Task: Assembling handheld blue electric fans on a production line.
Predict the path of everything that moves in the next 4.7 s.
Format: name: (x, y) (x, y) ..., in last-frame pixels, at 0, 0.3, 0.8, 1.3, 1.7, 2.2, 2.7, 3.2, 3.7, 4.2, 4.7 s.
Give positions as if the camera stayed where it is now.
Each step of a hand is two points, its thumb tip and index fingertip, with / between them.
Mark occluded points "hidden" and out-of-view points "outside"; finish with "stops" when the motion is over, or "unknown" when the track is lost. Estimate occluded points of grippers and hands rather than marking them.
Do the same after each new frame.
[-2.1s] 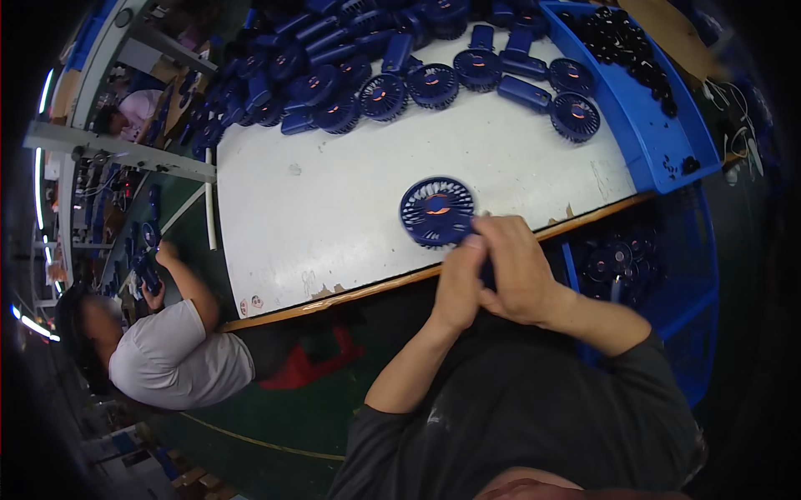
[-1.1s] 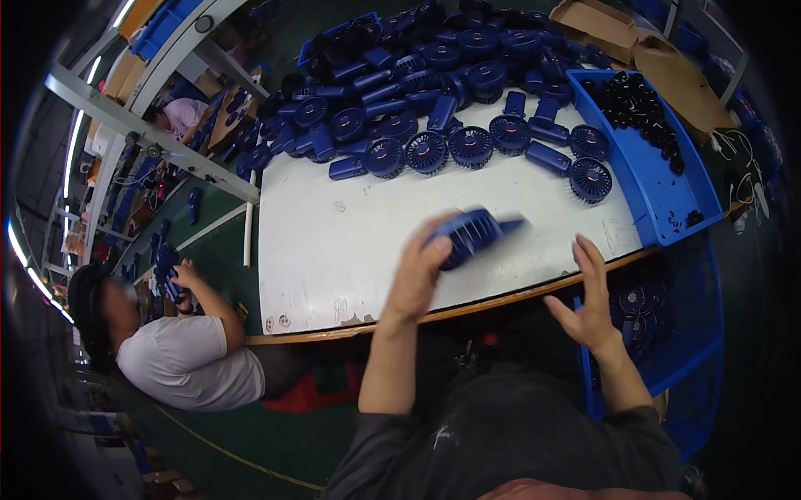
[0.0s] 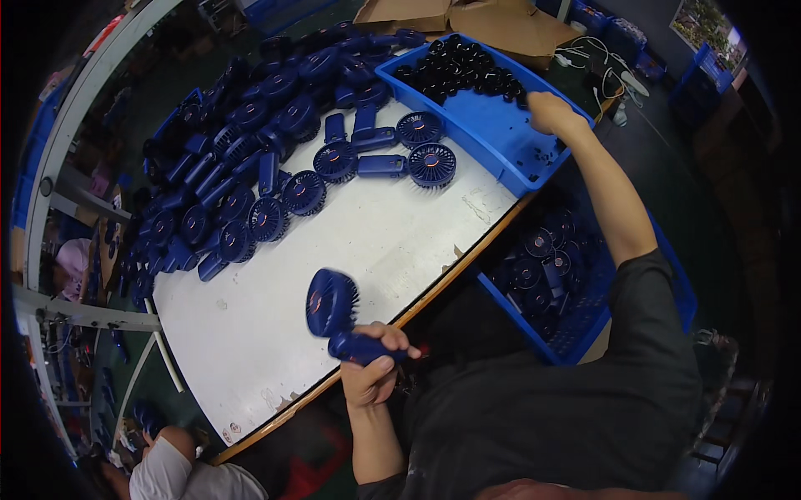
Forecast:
blue handheld fan: (343, 320) (347, 323) (333, 320) (351, 324) (444, 277) (543, 260) hidden hidden hidden hidden hidden
blue handheld fan: (268, 207) (268, 207) (268, 207) (268, 207) (268, 207) (269, 204) (422, 348) (359, 315) (331, 324) (325, 350) (316, 339)
small black plastic clip: (523, 102) (520, 129) (393, 313) hidden hidden hidden hidden hidden hidden hidden hidden
small black plastic clip: hidden hidden hidden hidden hidden hidden hidden hidden (460, 118) (385, 308) (374, 321)
left hand: (392, 362)/(381, 332) (402, 345)/(393, 328) (381, 319)/(372, 305) (345, 324)/(386, 298) (433, 301)/(368, 249) (293, 221)/(247, 200) (410, 387)/(419, 332) (408, 339)/(395, 301) (397, 325)/(385, 312) (384, 325)/(365, 319) (379, 328)/(367, 317)
right hand: (537, 124)/(533, 116) (529, 116)/(527, 111) (403, 325)/(391, 308) (387, 339)/(357, 318) (454, 327)/(439, 298) (545, 275)/(550, 260) (465, 343)/(455, 336) (436, 240)/(430, 234) (463, 108)/(460, 104) (388, 308)/(382, 299) (384, 328)/(385, 321)

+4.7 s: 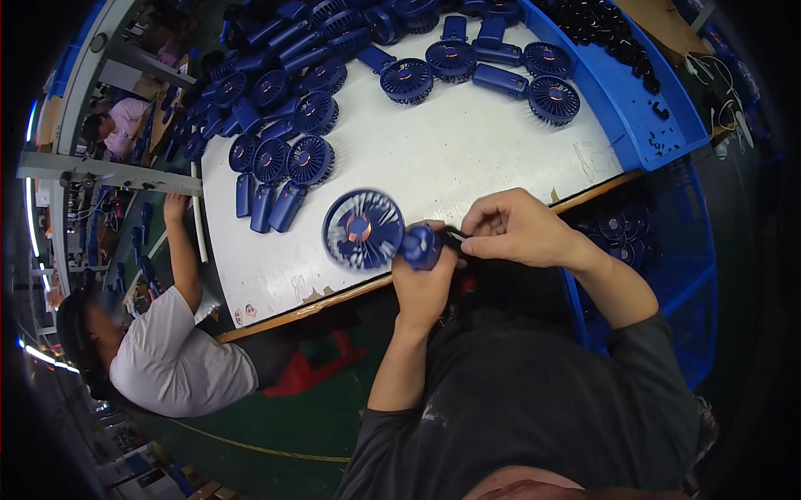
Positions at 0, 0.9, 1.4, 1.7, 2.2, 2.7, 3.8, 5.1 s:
blue handheld fan: (378, 235) (489, 216) (628, 232) hidden hidden hidden hidden hidden
blue handheld fan: (304, 171) (304, 171) (303, 171) (377, 221) (469, 212) (434, 214) (434, 226) (435, 230)
small black plastic clip: hidden hidden hidden hidden hidden (648, 81) (441, 226) (438, 238)
left hand: (452, 244)/(443, 228) (512, 259)/(465, 196) (308, 195)/(281, 179) (423, 241)/(410, 225) (440, 235)/(506, 206) (470, 258)/(467, 237) (478, 260)/(480, 244) (467, 266)/(482, 254)
right hand: (465, 247)/(466, 239) (482, 283)/(474, 238) (620, 252)/(632, 242) (549, 259)/(550, 228) (470, 266)/(484, 242) (652, 90)/(646, 73) (468, 243)/(457, 227) (465, 247)/(448, 227)

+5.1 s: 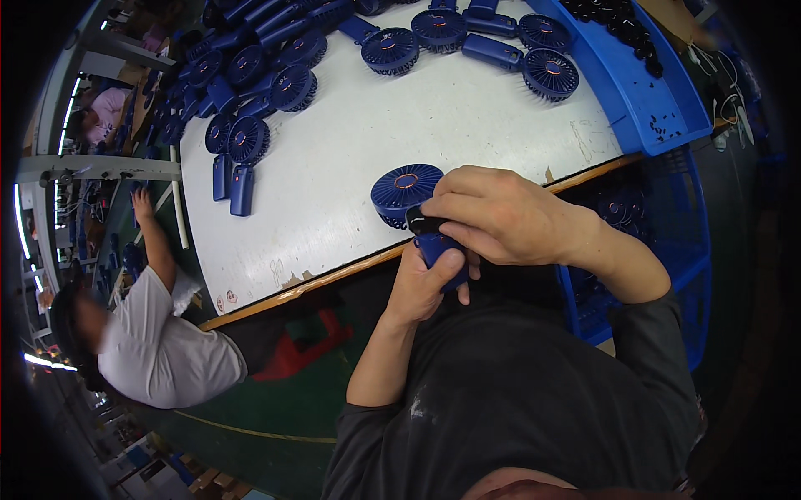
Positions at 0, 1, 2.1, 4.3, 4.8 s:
blue handheld fan: (418, 212) (621, 209) hidden hidden hidden
blue handheld fan: (247, 154) (246, 151) (450, 193) (621, 222) hidden
blue handheld fan: (220, 146) (220, 146) (220, 146) (217, 158) (434, 225)
left hand: (453, 251)/(471, 237) (266, 159)/(230, 150) (474, 243)/(481, 201) (237, 169)/(213, 164) (411, 212)/(410, 186)
right hand: (452, 230)/(433, 208) (603, 232)/(614, 218) (540, 178)/(541, 165) (618, 241)/(635, 230) (448, 275)/(450, 237)

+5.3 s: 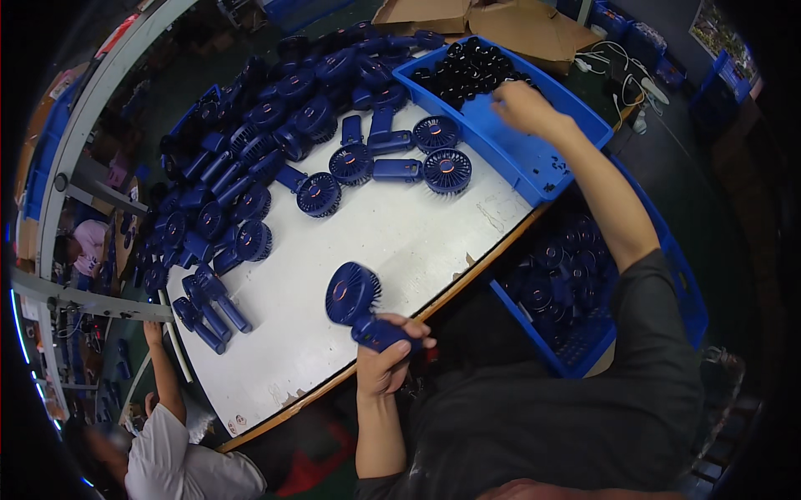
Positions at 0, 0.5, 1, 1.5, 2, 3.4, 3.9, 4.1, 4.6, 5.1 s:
blue handheld fan: (363, 307) (335, 315) (336, 336) (349, 335) (539, 256) hidden hidden hidden hidden hidden
blue handheld fan: (245, 245) (245, 245) (245, 245) (245, 245) (245, 245) (355, 312) (348, 314) (346, 311) (365, 323) (505, 263)
small black plastic clip: hidden (486, 122) (383, 327) (369, 337) hidden hidden hidden hidden hidden hidden
small black plastic clip: hidden hidden hidden hidden hidden hidden (499, 120) (409, 299) (359, 325) hidden
left hand: (406, 347)/(400, 320) (396, 325)/(388, 308) (386, 339)/(387, 320) (349, 332)/(384, 306) (284, 255)/(241, 245) (411, 332)/(406, 297) (399, 322)/(392, 308) (395, 307)/(387, 290) (358, 331)/(400, 309) (384, 240)/(324, 213)
right hand: (493, 119)/(496, 116) (494, 127)/(488, 114) (398, 332)/(377, 319) (388, 354)/(361, 328) (528, 285)/(528, 264) (475, 212)/(479, 206) (502, 134)/(490, 112) (425, 300)/(403, 279) (385, 327)/(358, 311) (484, 309)/(480, 279)

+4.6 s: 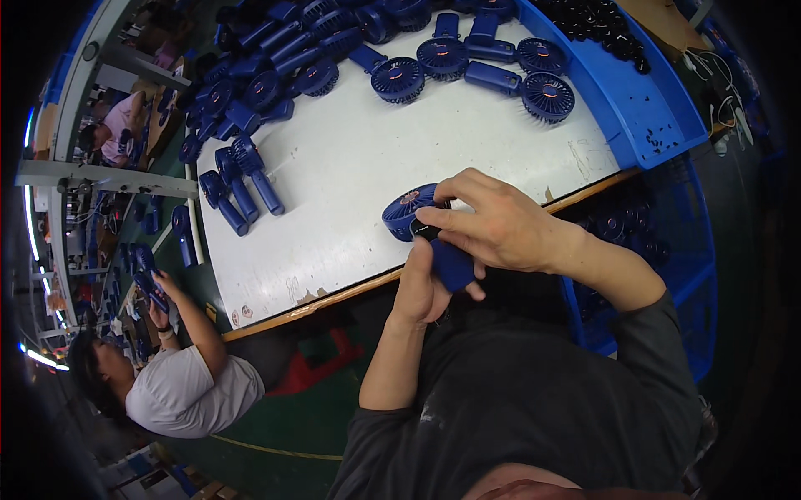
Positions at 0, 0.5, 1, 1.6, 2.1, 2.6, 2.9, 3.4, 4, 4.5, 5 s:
blue handheld fan: (428, 227) (588, 216) (617, 234) hidden hidden hidden hidden hidden hidden hidden hidden
blue handheld fan: (389, 72) (389, 72) (389, 99) (456, 251) (398, 201) (382, 208) (379, 210) (381, 207) (391, 206) (422, 224) (421, 230)
small black plastic clip: hidden hidden hidden hidden hidden hidden (614, 63) (601, 57) (481, 212) (437, 236) hidden
left hand: (421, 234)/(470, 223) (479, 141)/(414, 92) (407, 110)/(352, 94) (423, 215)/(449, 199) (447, 259)/(439, 222) (447, 249)/(442, 228) (444, 243)/(441, 226) (451, 239)/(444, 217) (459, 237)/(451, 213) (462, 273)/(465, 250) (417, 233)/(455, 216)
right hand: (453, 239)/(430, 211) (550, 255)/(555, 222) (606, 253)/(617, 236) (467, 302)/(470, 264) (616, 68)/(614, 52) (627, 62)/(621, 58) (621, 72)/(619, 66) (606, 46)/(610, 47) (498, 198)/(496, 213) (458, 252)/(447, 229) (449, 276)/(429, 226)

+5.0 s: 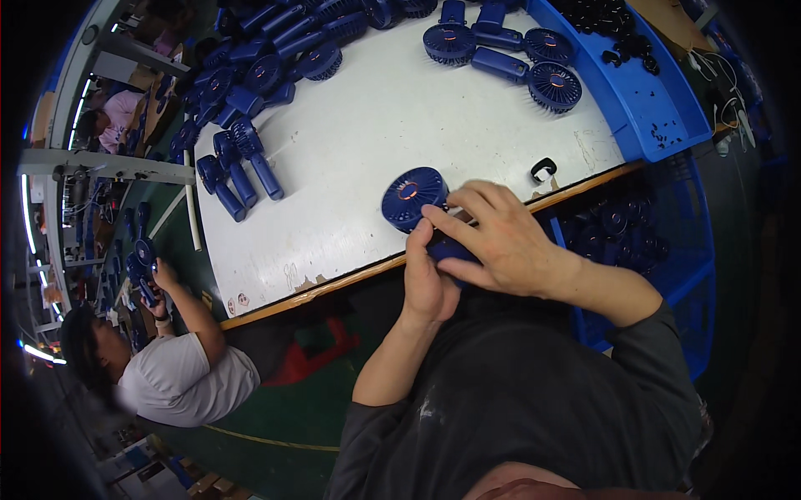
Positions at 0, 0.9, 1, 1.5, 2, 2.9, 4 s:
blue handheld fan: (425, 215) (617, 225) hidden hidden hidden hidden hidden
blue handheld fan: (253, 150) (280, 161) (345, 186) (432, 232) (398, 216) (411, 216) hidden
blue handheld fan: hidden hidden hidden hidden hidden (297, 176) (457, 234)
small black plastic clip: (543, 170) (543, 170) (543, 170) (543, 170) (464, 228) hidden hidden
left hand: (420, 219)/(458, 202) (294, 188)/(293, 170) (365, 222)/(365, 190) (422, 252)/(470, 217) (462, 242)/(451, 227) (425, 231)/(448, 212) (432, 222)/(433, 198)
right hand: (452, 263)/(433, 211) (608, 250)/(617, 236) (566, 250)/(566, 227) (471, 282)/(464, 255) (482, 229)/(476, 214) (446, 267)/(433, 216) (473, 287)/(476, 253)

